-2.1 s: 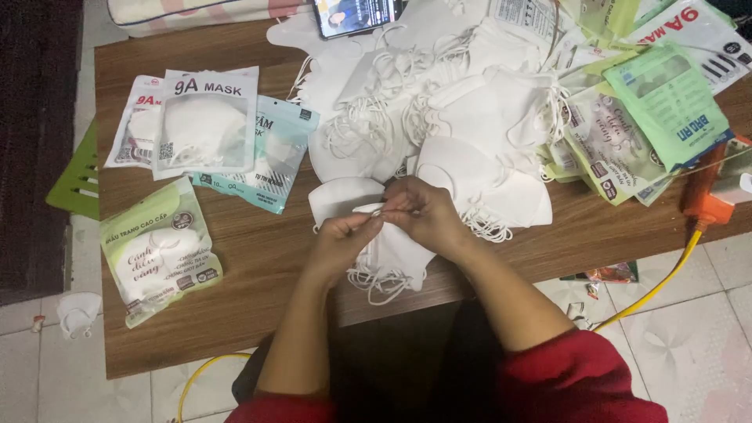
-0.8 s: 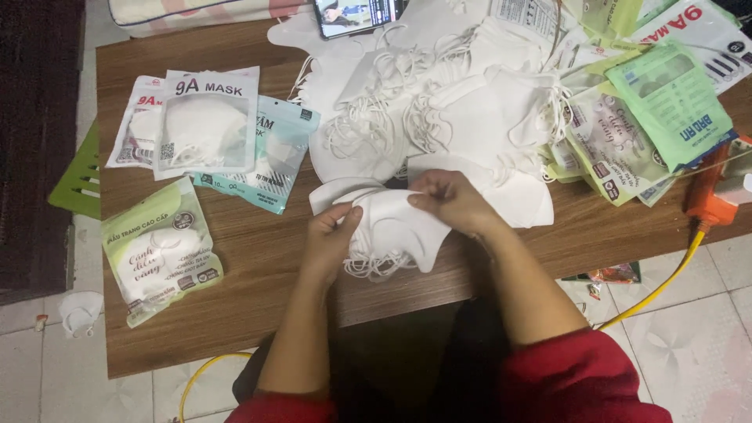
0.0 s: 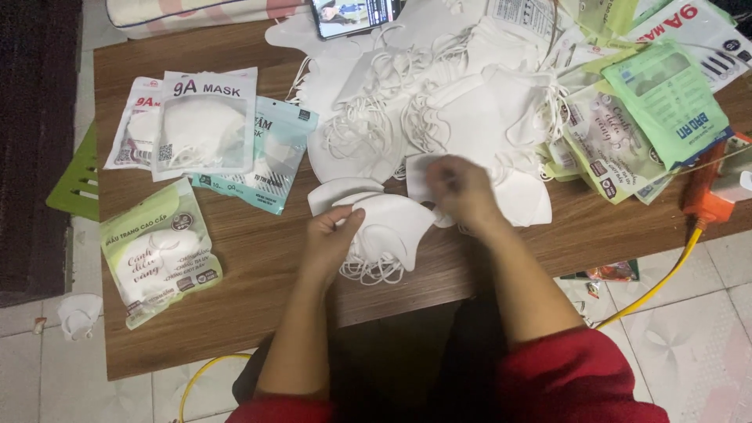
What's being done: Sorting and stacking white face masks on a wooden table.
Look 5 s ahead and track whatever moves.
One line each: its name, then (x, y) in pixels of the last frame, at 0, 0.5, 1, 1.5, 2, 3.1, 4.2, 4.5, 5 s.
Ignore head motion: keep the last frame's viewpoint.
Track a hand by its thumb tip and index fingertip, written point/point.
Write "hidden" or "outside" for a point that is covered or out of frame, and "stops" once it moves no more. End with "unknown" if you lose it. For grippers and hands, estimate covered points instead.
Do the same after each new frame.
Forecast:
stack of white face masks: (381, 235) (379, 234) (370, 231) (385, 228) (381, 226) (350, 231) (387, 220) (385, 220) (382, 229)
small bunch of white face masks: (341, 193) (341, 193) (341, 193) (341, 193) (341, 193) (209, 199) hidden hidden hidden
white face mask: (425, 179) (433, 185) (410, 212) (393, 225) hidden hidden hidden hidden hidden
white face mask: hidden hidden hidden hidden hidden hidden (479, 168) (482, 171) (416, 222)
left hand: (353, 216)/(357, 211) (355, 213)/(358, 210) (353, 205)/(364, 204) (356, 209)/(360, 201) (367, 214)/(352, 177) (226, 205)/(219, 187) (378, 211)/(381, 199) (374, 212)/(377, 201) (386, 215)/(380, 207)
right hand: (429, 187)/(425, 174) (448, 171)/(452, 158) (420, 181)/(421, 171) (402, 206)/(406, 196) (394, 208)/(398, 199) (353, 235)/(368, 194) (493, 184)/(504, 142) (494, 175)/(503, 155) (418, 208)/(422, 196)

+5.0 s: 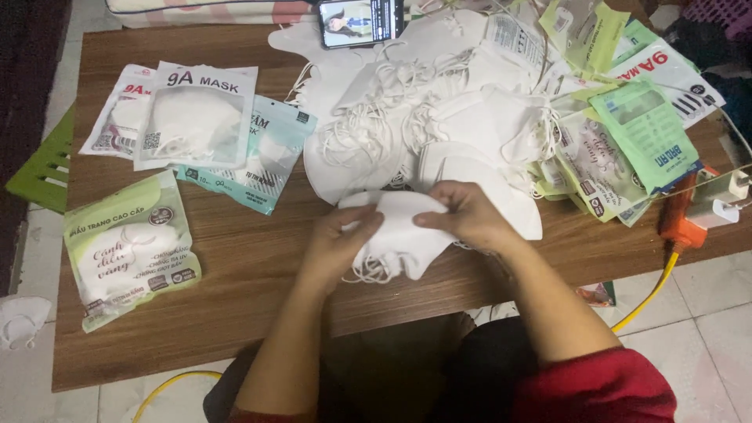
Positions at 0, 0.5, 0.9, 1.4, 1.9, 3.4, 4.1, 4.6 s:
white face mask: (411, 230) (394, 225) (398, 226) (399, 226) hidden hidden hidden hidden
white face mask: hidden (460, 181) (460, 181) (463, 189) (464, 180) (388, 224) (387, 224) hidden
white face mask: hidden hidden hidden hidden hidden (456, 181) (459, 190) (412, 236)
left hand: (385, 220)/(376, 214) (365, 214)/(364, 213) (367, 220)/(365, 213) (358, 206)/(362, 210) (361, 211)/(358, 208) (361, 210)/(360, 207) (361, 209)/(357, 208) (367, 215)/(365, 212)
right hand: (415, 216)/(419, 206) (463, 189)/(468, 168) (473, 200)/(483, 167) (476, 187)/(482, 169) (498, 154)/(503, 147) (463, 195)/(470, 165) (475, 177)/(469, 169) (417, 213)/(416, 203)

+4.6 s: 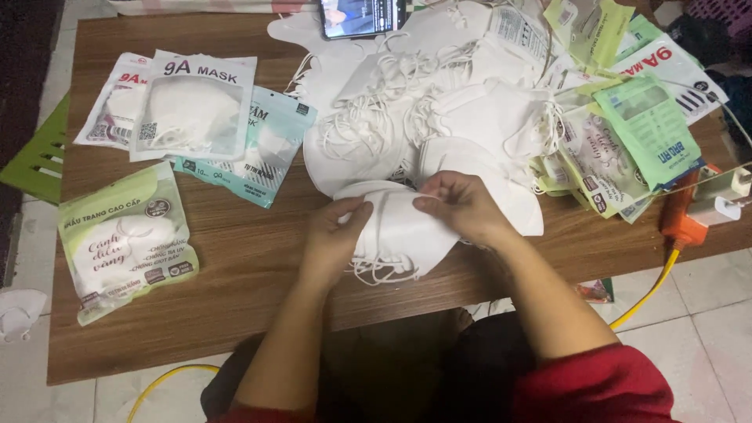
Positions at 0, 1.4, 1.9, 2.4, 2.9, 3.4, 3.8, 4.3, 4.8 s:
stack of white face masks: (380, 229) (381, 224) (375, 221) (380, 234) (392, 238) (383, 228) (383, 228) (378, 223) (376, 229)
white face mask: (414, 229) (388, 220) hidden hidden hidden hidden hidden hidden hidden
white face mask: hidden (455, 176) (466, 185) (408, 234) (402, 237) hidden hidden hidden hidden
white face mask: hidden hidden hidden (457, 172) (457, 172) (457, 172) (457, 172) (465, 183) (421, 223)
left hand: (369, 207)/(366, 205) (362, 206)/(361, 203) (353, 199)/(353, 197) (368, 207)/(366, 205) (381, 215)/(373, 211) (363, 207)/(359, 203) stops
right hand: (419, 206)/(419, 196) (470, 191)/(476, 161) (477, 168)/(485, 159) (411, 214)/(414, 203) (405, 216)/(406, 205) (469, 189)/(474, 167) (469, 191)/(479, 162) (480, 170)/(486, 164) (431, 203)/(426, 199)

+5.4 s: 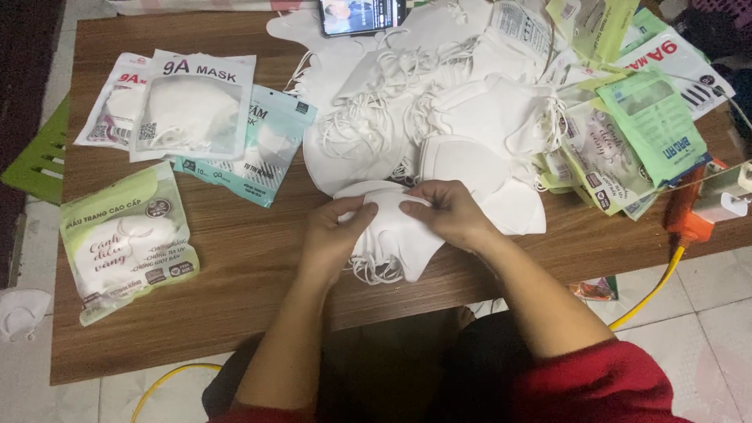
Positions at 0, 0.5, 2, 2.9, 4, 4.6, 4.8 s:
stack of white face masks: (388, 231) (384, 227) (384, 228) (383, 223) (371, 228) (392, 232) (393, 233)
white face mask: (463, 165) (463, 165) (407, 227) hidden hidden hidden hidden
white face mask: hidden hidden (453, 163) (453, 163) (417, 213) (400, 228) hidden
left hand: (373, 208)/(367, 205) (366, 205)/(362, 201) (367, 202)/(363, 199) (372, 205)/(360, 199) (369, 200)/(365, 189) (374, 205)/(373, 195) (372, 205)/(372, 194)
right hand: (406, 211)/(404, 209) (468, 176)/(481, 139) (410, 207)/(412, 200) (430, 170)/(439, 153) (432, 189)/(429, 184) (406, 205)/(407, 203) (404, 206)/(405, 200)

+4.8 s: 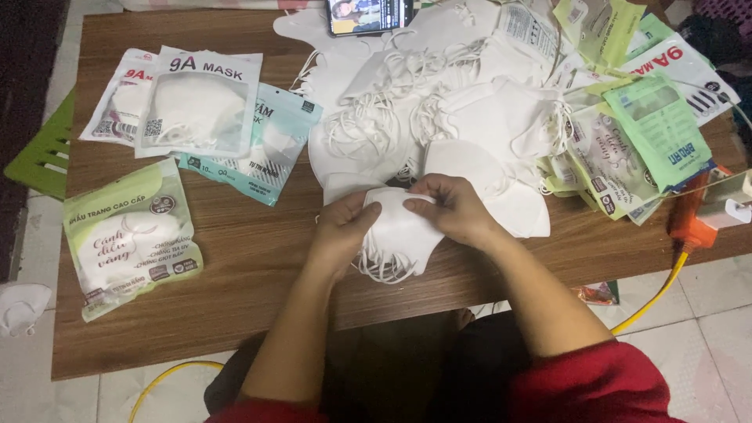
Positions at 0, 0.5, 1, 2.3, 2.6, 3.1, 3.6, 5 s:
stack of white face masks: (397, 233) (401, 231) (379, 219) (378, 218) (377, 218) (372, 213) (380, 217) (381, 229)
white face mask: hidden hidden (448, 174) (444, 184) (443, 184) (425, 211) (394, 215) hidden
white face mask: hidden hidden hidden hidden hidden hidden (440, 179) (415, 228)
left hand: (378, 205)/(377, 194) (394, 228)/(390, 191) (368, 217)/(380, 203) (368, 206)/(375, 198) (368, 206)/(374, 198) (369, 189)/(366, 190) (360, 197)/(357, 198) (373, 205)/(376, 205)
right hand: (409, 206)/(410, 200) (404, 213)/(410, 203) (463, 174)/(477, 144) (467, 173)/(472, 167) (467, 176)/(467, 170) (446, 179)/(444, 167) (448, 170)/(453, 148) (416, 209)/(412, 191)

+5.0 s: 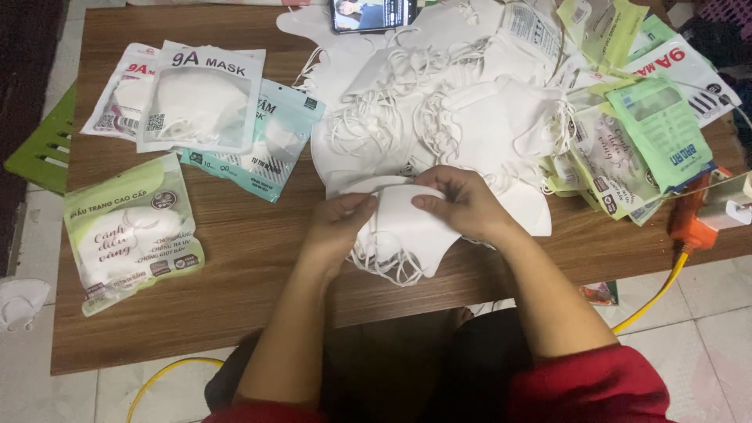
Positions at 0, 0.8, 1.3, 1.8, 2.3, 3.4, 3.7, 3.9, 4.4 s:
stack of white face masks: (382, 227) (386, 228) (375, 219) (386, 230) (357, 210) (376, 212) stops
white face mask: (416, 226) (406, 228) (431, 239) (412, 235) hidden hidden hidden hidden hidden
left hand: (374, 202)/(376, 202) (367, 199)/(376, 203) (368, 201)/(371, 203) (379, 203)/(382, 207) (294, 175)/(285, 163) (364, 195)/(358, 190) stops
right hand: (418, 207)/(413, 188) (407, 206)/(402, 190) (430, 210)/(426, 201) (410, 207)/(410, 200) (410, 178)/(411, 167) (470, 185)/(484, 150) (466, 180)/(474, 160) (468, 178)/(474, 160) (487, 161)/(492, 154)

